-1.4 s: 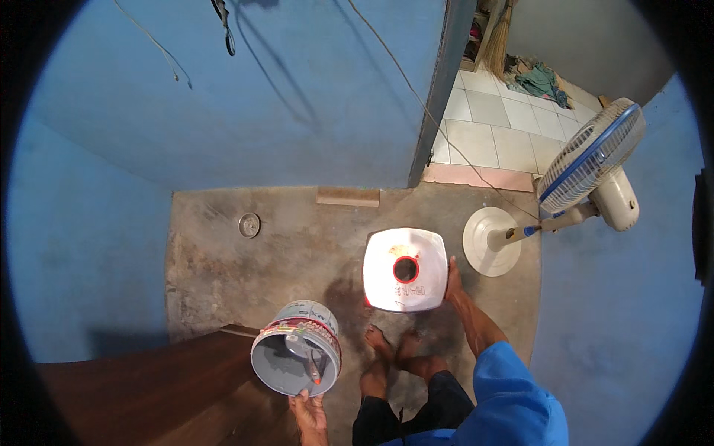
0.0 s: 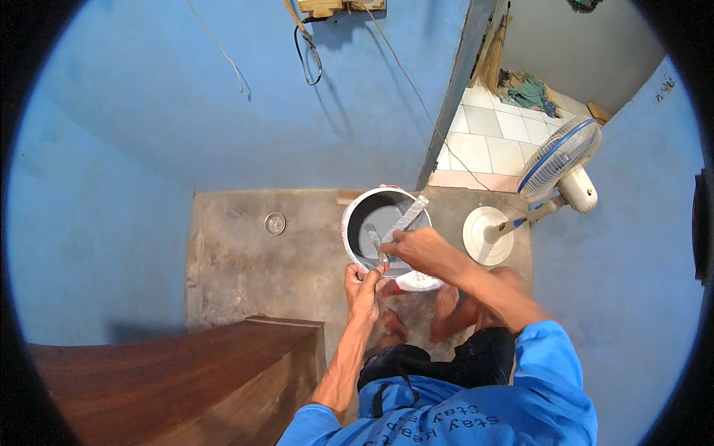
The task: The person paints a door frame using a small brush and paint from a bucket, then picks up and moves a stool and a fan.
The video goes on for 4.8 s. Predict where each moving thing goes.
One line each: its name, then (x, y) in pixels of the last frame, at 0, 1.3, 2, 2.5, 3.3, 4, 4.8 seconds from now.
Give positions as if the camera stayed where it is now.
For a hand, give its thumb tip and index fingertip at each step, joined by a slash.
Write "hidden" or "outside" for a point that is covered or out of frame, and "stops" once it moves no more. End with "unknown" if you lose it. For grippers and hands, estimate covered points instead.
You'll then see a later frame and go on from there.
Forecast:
small paint bucket: (386, 231) (396, 189) (403, 159) (416, 139) (432, 129) (465, 92) (518, 29)
small paintbrush with orange-tipped handle: (380, 252) (379, 197) (395, 151) (405, 107) (424, 96) (457, 44) (552, 9)
left hand: (379, 268)/(367, 267) (392, 226)/(375, 226) (393, 192)/(381, 190) (402, 172)/(387, 169) (422, 158)/(408, 161) (446, 127)/(429, 129) (508, 50)/(497, 52)
right hand: (402, 252)/(388, 247) (385, 193)/(383, 185) (398, 162)/(398, 157) (420, 120)/(419, 114) (431, 97)/(434, 94) (469, 49)/(456, 49) outside

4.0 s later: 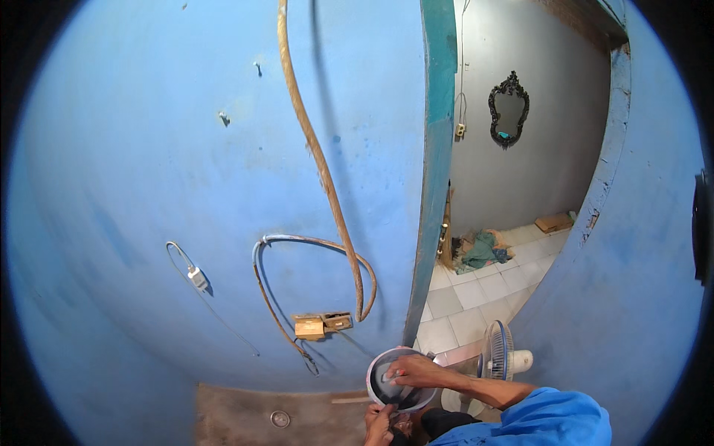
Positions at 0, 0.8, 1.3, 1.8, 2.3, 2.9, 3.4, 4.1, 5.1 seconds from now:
small paint bucket: (402, 379) (420, 371) (427, 353) (426, 345) (423, 353) (419, 355) (417, 361) (420, 361) (417, 354)
small paintbrush with orange-tipped handle: (389, 376) (431, 379) (459, 331) (509, 244) outside outside (468, 38) (495, 6) outside
left hand: (391, 405)/(382, 408) (408, 400)/(403, 401) (409, 385)/(407, 387) (407, 379)/(405, 381) (407, 387)/(403, 388) (403, 388)/(398, 389) (400, 394)/(396, 395) (405, 394)/(400, 397) (401, 388)/(398, 391)
right hand: (395, 380)/(389, 377) (423, 372)/(421, 365) (459, 323)/(463, 325) (535, 231)/(520, 248) outside outside (470, 55)/(472, 33) (496, 17)/outside outside

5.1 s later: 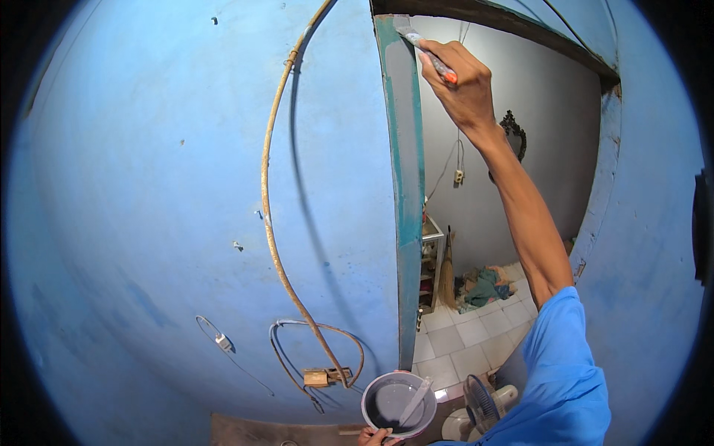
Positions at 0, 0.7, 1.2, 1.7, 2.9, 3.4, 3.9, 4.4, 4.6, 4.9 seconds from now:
small paintbrush with orange-tipped handle: (426, 52) (415, 52) (402, 48) (403, 56) (441, 139) (422, 41) (427, 38) (418, 47) (435, 115) (436, 38)
right hand: (422, 60)/(421, 43) (419, 65)/(396, 52) (412, 63)/(390, 48) (413, 74)/(390, 57) (441, 144)/(437, 134) (423, 55)/(408, 40) (429, 51)/(414, 34) (422, 58)/(408, 44) (437, 116)/(425, 105) (432, 42)/(430, 31)

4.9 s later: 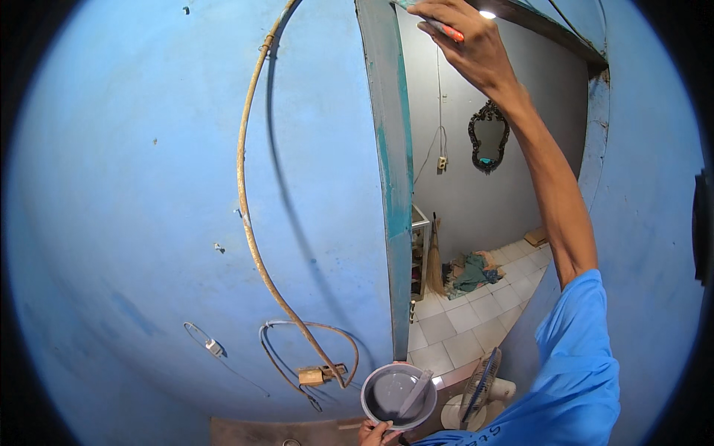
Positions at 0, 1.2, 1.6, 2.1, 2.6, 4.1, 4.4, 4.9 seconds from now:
small paintbrush with orange-tipped handle: (425, 17) (465, 53) (451, 67) (446, 100) (444, 145) (418, 235) (414, 218) (407, 189)
right hand: (420, 21)/(418, 9) (466, 59)/(464, 46) (461, 70)/(454, 59) (454, 107)/(450, 95) (454, 157)/(451, 143) (420, 246)/(415, 235) (388, 7)/(395, 9) (416, 201)/(402, 189)

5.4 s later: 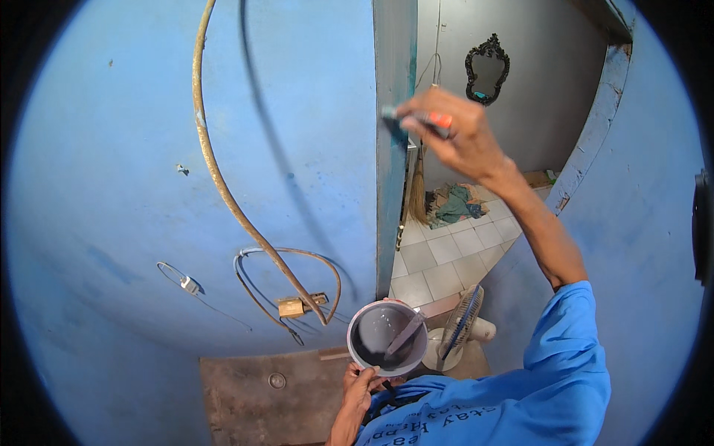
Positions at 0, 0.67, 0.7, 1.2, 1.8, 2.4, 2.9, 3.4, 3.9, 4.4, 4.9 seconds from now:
small paintbrush with orange-tipped handle: (416, 116) (426, 129) (436, 104) (419, 210) (432, 173) (446, 134) (464, 99) (458, 137) (434, 136) (433, 147) outside
right hand: (409, 127)/(407, 114) (426, 138)/(422, 129) (430, 112)/(425, 105) (426, 220)/(419, 206) (438, 184)/(428, 167) (444, 139)/(441, 126) (465, 105)/(460, 94) (457, 145)/(452, 135) (433, 139)/(428, 131) (440, 165)/(434, 148) (472, 14)/outside

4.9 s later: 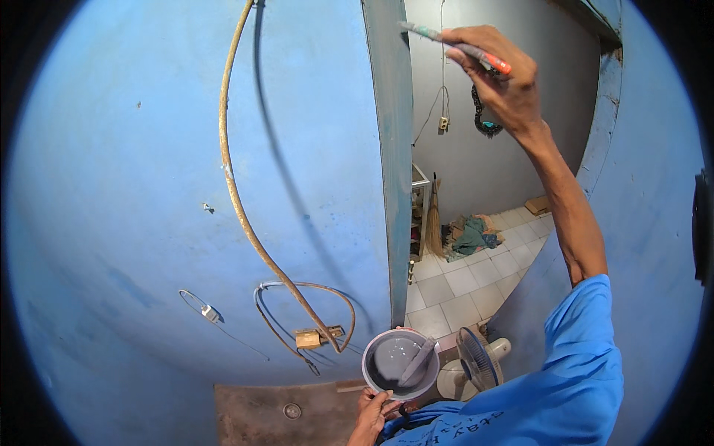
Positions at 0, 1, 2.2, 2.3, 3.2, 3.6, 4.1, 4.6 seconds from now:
small paintbrush with orange-tipped handle: (455, 45) (445, 152) (405, 145) (410, 215) (415, 276) (434, 178) (412, 295) (414, 215)
right hand: (452, 63)/(447, 47) (451, 160)/(444, 150) (416, 157)/(402, 145) (420, 228)/(410, 219) (422, 279)/(414, 272) (435, 197)/(431, 180) (415, 300)/(409, 292) (417, 229)/(411, 216)

